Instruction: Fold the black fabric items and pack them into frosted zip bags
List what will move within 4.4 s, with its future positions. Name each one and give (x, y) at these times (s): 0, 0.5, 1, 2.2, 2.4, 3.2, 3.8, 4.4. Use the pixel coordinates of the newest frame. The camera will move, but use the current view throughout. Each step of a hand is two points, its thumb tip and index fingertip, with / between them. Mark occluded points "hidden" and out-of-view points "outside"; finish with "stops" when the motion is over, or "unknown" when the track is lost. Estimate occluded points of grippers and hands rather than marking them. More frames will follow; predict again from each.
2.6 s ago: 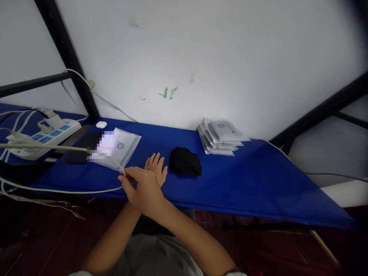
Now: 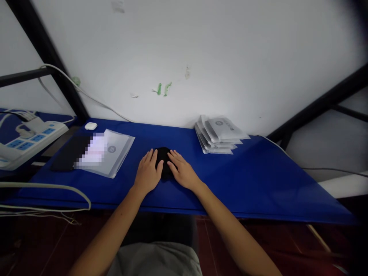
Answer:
black fabric item: (164, 163) (163, 163) (165, 163) (191, 168) stops
frosted zip bag with logo: (109, 153) (109, 153) (113, 155) (152, 151) (154, 151) (153, 153) (155, 150) (155, 150)
left hand: (161, 161)/(156, 150) (139, 154)/(138, 147) (130, 159)/(133, 157) (155, 156)/(159, 157) (156, 155)/(161, 156) (148, 157)/(152, 157) (151, 167)/(157, 160) (145, 165)/(148, 155)
right hand: (168, 163)/(165, 153) (169, 161)/(165, 151) (167, 168)/(164, 161) (168, 165)/(163, 159) (168, 161)/(164, 158) (163, 165)/(166, 166) (161, 163)/(156, 152) (164, 161)/(157, 151)

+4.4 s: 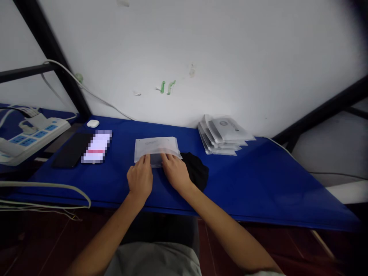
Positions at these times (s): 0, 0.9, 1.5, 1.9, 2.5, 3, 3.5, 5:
black fabric item: (194, 169) (194, 169) (185, 172) (181, 176) (178, 174) (176, 174) (173, 172) (166, 161)
left hand: (147, 164)/(150, 154) (149, 153)/(151, 155) (147, 151)/(148, 151) (146, 151)/(148, 151) (148, 151)/(149, 152) (148, 152)/(150, 152) (151, 153)/(154, 154) (154, 156)/(158, 157)
right hand: (166, 161)/(159, 150) (162, 164)/(158, 153) (185, 192)/(181, 165) (195, 201)/(177, 169) (184, 190)/(174, 164) (191, 186)/(170, 166) (183, 175)/(166, 165) (179, 166)/(166, 152)

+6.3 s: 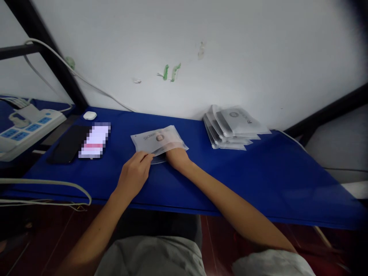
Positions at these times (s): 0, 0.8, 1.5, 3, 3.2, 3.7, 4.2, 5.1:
black fabric item: (161, 146) (159, 159) (168, 153) (170, 149) (173, 152) hidden hidden hidden
frosted zip bag with logo: (159, 142) (161, 145) (161, 144) (165, 147) (165, 148) (163, 151) (163, 150) (166, 148)
left hand: (150, 159)/(155, 155) (143, 163)/(147, 158) (136, 160)/(147, 157) (142, 149)/(151, 150) (143, 149)/(152, 150) (143, 147)/(144, 142) (141, 145)/(140, 144) (149, 149)/(151, 152)
right hand: (161, 148)/(153, 140) (167, 164)/(164, 159) (169, 164)/(162, 160) (178, 155)/(173, 149) (172, 155)/(165, 149) (173, 145)/(169, 148) (175, 143)/(169, 146) (162, 152)/(157, 145)

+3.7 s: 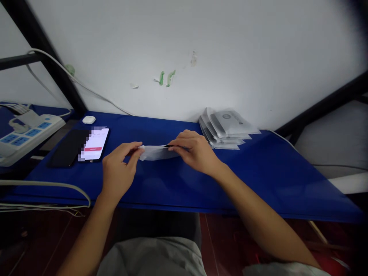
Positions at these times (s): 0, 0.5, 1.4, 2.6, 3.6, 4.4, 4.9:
left hand: (142, 148)/(143, 143) (140, 147)/(139, 146) (147, 150)/(150, 153) (149, 153)/(153, 154) (135, 157)/(139, 159) (169, 169)/(168, 151) (173, 160)/(169, 144)
right hand: (170, 146)/(166, 149) (172, 144)/(167, 147) (160, 153)/(155, 147) (166, 151)/(161, 153) (190, 155)/(187, 156) (183, 156)/(181, 146) (185, 156)/(182, 147)

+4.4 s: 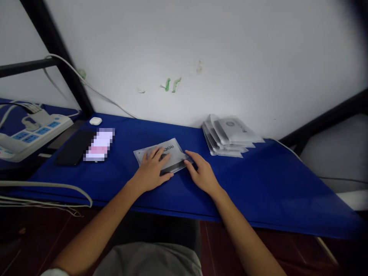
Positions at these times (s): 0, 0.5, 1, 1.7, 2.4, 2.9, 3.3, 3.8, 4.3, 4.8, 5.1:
frosted zip bag with logo: (162, 157) (158, 152) hidden hidden hidden (131, 127) stops
left hand: (171, 173)/(171, 155) (175, 165)/(172, 148) unknown
right hand: (186, 161)/(184, 151) (188, 161)/(185, 152) (186, 163)/(183, 155) (185, 165)/(182, 158) (184, 165)/(181, 159) (184, 165)/(181, 158) (185, 165)/(183, 156) (185, 166)/(183, 156) (185, 166)/(183, 156) (197, 160)/(194, 153) (245, 151)/(241, 144)

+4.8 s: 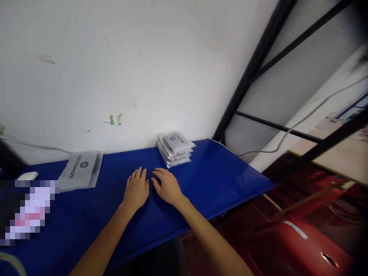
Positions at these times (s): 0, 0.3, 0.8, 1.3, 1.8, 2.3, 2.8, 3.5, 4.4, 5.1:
frosted zip bag with logo: (177, 142) (177, 142) (176, 142) (176, 142) (177, 142) (159, 152) (131, 181) (130, 183) (118, 192) (114, 188)
left hand: (146, 180)/(145, 170) (161, 164)/(161, 158) (171, 154)/(169, 156) (170, 154)/(170, 159) (170, 150)/(170, 151) (149, 161)/(149, 162) (116, 196)/(119, 198) (112, 206)/(118, 195) (137, 200)/(143, 200) (134, 203)/(141, 197)
right hand: (153, 179)/(151, 173) (182, 158)/(180, 153) (194, 144)/(192, 146) (192, 146)/(190, 148) (192, 146)/(190, 146) (177, 158)/(174, 159) (153, 186)/(151, 187) (147, 195)/(143, 189) (153, 198)/(144, 196) (124, 179)/(121, 170)

